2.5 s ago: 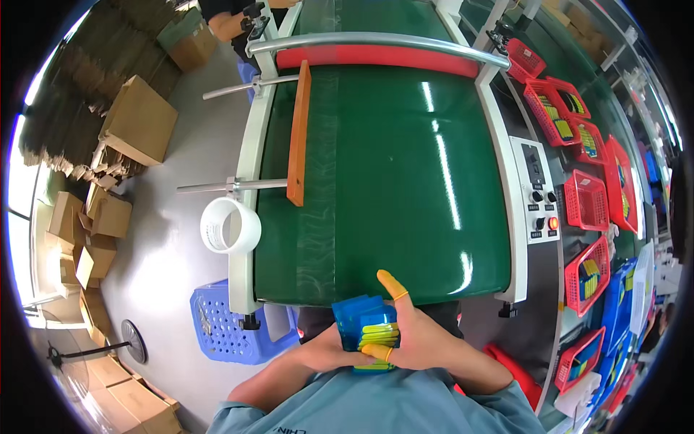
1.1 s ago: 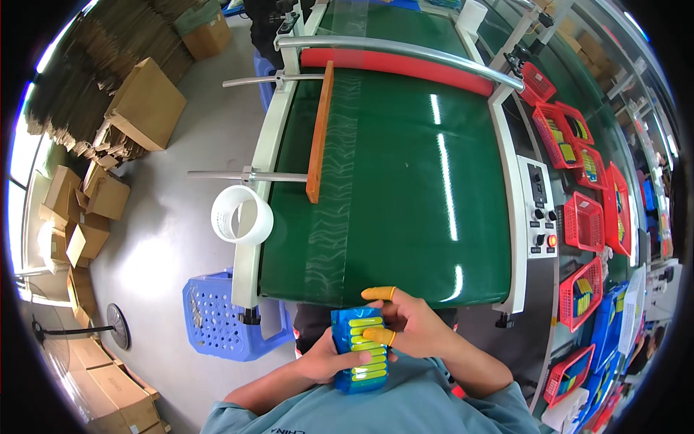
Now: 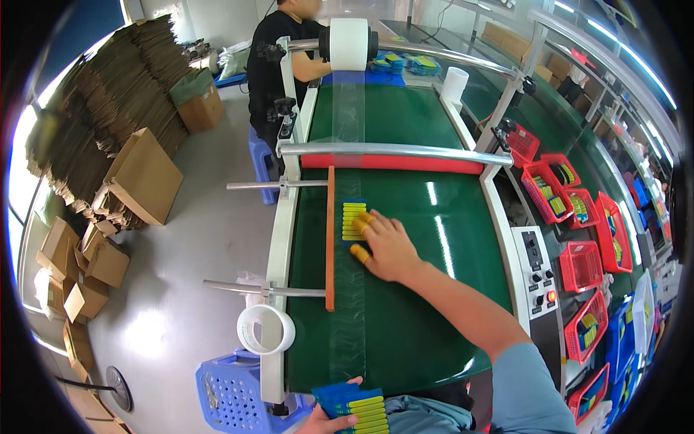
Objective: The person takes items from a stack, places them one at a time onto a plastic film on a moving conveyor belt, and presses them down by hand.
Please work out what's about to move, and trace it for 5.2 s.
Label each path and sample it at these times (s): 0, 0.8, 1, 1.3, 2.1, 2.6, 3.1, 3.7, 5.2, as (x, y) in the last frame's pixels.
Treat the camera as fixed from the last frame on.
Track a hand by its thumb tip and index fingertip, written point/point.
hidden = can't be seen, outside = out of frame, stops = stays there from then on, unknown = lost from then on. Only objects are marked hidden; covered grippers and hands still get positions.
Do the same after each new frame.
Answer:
stack of blue cards with yellow strips: (356, 411) (351, 398) (351, 396) (338, 392) (349, 391) (349, 398) (340, 391) (348, 402) (338, 418)
blue card with yellow strips: (355, 222) (349, 183) (352, 184) (355, 190) stops
blue card with yellow strips: hidden hidden hidden hidden hidden hidden hidden (372, 352) (353, 366)
left hand: (350, 402)/(342, 365) (337, 397)/(329, 360) (338, 397)/(330, 360) (341, 404)/(333, 368) (352, 392)/(343, 355) (351, 399)/(344, 362) (346, 396)/(336, 357) (351, 407)/(342, 364) (336, 428)/(336, 379)
right hand: (359, 249)/(362, 223) (346, 211)/(350, 189) (346, 214)/(350, 189) (351, 233)/(355, 205) (362, 239)/(367, 220) (350, 275)/(353, 247) (359, 332)/(359, 291) (374, 298)/(365, 276) (368, 378)/(363, 352)

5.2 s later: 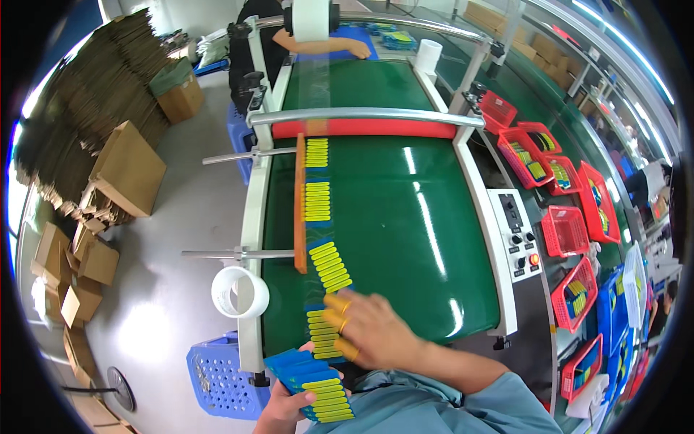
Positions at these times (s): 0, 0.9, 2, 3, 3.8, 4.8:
stack of blue cards with yellow strips: (314, 386) (312, 388) (317, 380) (333, 374) (328, 382) (308, 377)
blue card with yellow strips: (330, 266) (316, 265) (309, 215) stops
blue card with yellow strips: (325, 332) (323, 333) (320, 316) (324, 294) (319, 267) (317, 236)
left hand: (312, 397)/(310, 346) (314, 397)/(311, 349) (320, 386)/(310, 341) (339, 381)/(329, 337) (334, 390)/(325, 344) (302, 379)/(294, 331)
right hand: (342, 343)/(333, 315) (330, 307)/(326, 278) (346, 328)/(338, 306) (368, 355)/(355, 336) (329, 312)/(325, 282) (343, 303)/(339, 280)

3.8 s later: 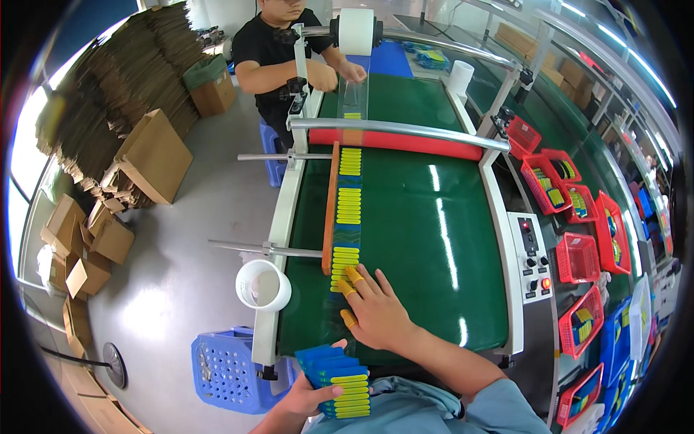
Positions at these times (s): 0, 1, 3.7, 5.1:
stack of blue cards with yellow strips: (337, 381) (320, 372) (339, 383) (320, 371)
blue card with yellow strips: (345, 269) (375, 104) stops
blue card with yellow strips: hidden (356, 312) (360, 111) (360, 111)
left hand: (343, 389)/(340, 344) (315, 374)/(312, 328) (338, 387)/(332, 341) (321, 371)/(313, 336)
right hand: (348, 314)/(348, 285) (363, 306)/(363, 284) unknown

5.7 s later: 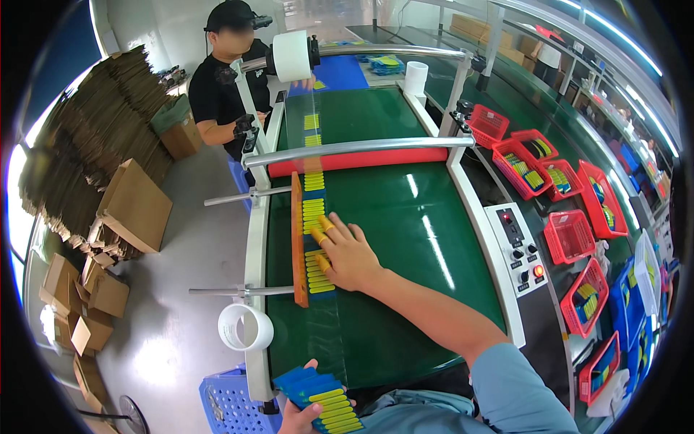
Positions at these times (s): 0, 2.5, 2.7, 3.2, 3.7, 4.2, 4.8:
stack of blue cards with yellow strips: (322, 401) (336, 397) (329, 387) (322, 386) (329, 392) (323, 384) (328, 389)
blue card with yellow strips: (314, 215) (269, 147) stops
blue card with yellow strips: hidden hidden hidden (315, 261) (309, 246) (293, 184) (293, 184)
left hand: (319, 401)/(308, 367) (337, 401)/(326, 358) (327, 390)/(314, 353) (320, 390)/(308, 349) (332, 392)/(323, 357) (321, 386)/(314, 355) (331, 389)/(322, 355)

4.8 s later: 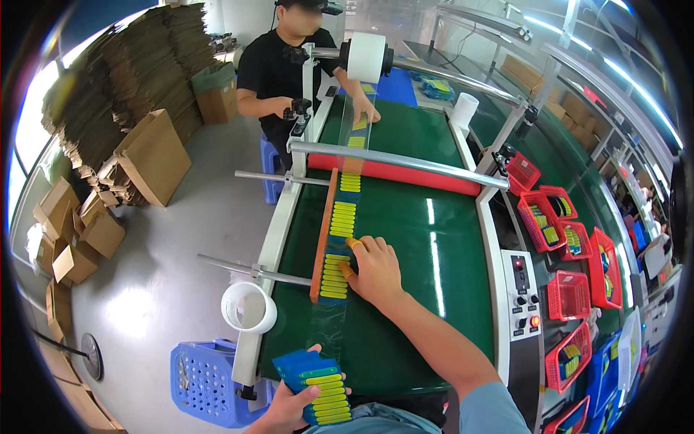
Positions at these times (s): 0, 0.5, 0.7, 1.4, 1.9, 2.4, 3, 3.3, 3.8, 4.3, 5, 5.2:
stack of blue cards with yellow strips: (316, 387) (307, 392) (304, 393) (311, 388) (316, 391) (303, 382) (312, 387) (320, 387) (314, 379) (322, 391) (314, 390) (314, 388)
blue card with yellow strips: (335, 277) (340, 259) (360, 135) stops
blue card with yellow strips: hidden hidden hidden hidden hidden (333, 333) (334, 249) (338, 240) (341, 199) stops
blue card with yellow strips: hidden hidden hidden hidden hidden hidden hidden hidden hidden (338, 276) (335, 258) (346, 215)
right hand: (350, 264)/(354, 245) (344, 284)/(344, 262) (398, 317)/(479, 201) (535, 378)/(566, 339) (481, 360)/(508, 302) (354, 334)/(354, 311) (350, 263)/(353, 256) (346, 271)/(351, 250) (333, 376)/(334, 326) (348, 273)/(356, 240) (341, 288)/(346, 259) (336, 382)/(325, 336)

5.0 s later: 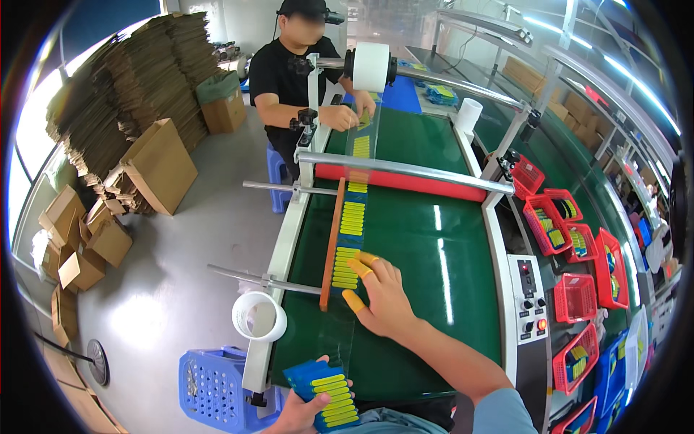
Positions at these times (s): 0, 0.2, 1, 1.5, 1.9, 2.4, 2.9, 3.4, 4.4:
blue card with yellow strips: (346, 267) (356, 225) stops
blue card with yellow strips: hidden hidden (344, 301) (346, 287) (348, 272) stops
blue card with yellow strips: hidden hidden hidden hidden hidden (358, 331) (345, 316) (363, 266) (363, 266)
right hand: (351, 295)/(355, 267) (346, 387)/(335, 342) (349, 316)/(350, 295) (348, 317)/(351, 291) (341, 395)/(336, 347) (360, 326)/(361, 297) (345, 336)/(351, 316) (340, 388)/(335, 350) (353, 353)/(359, 326)

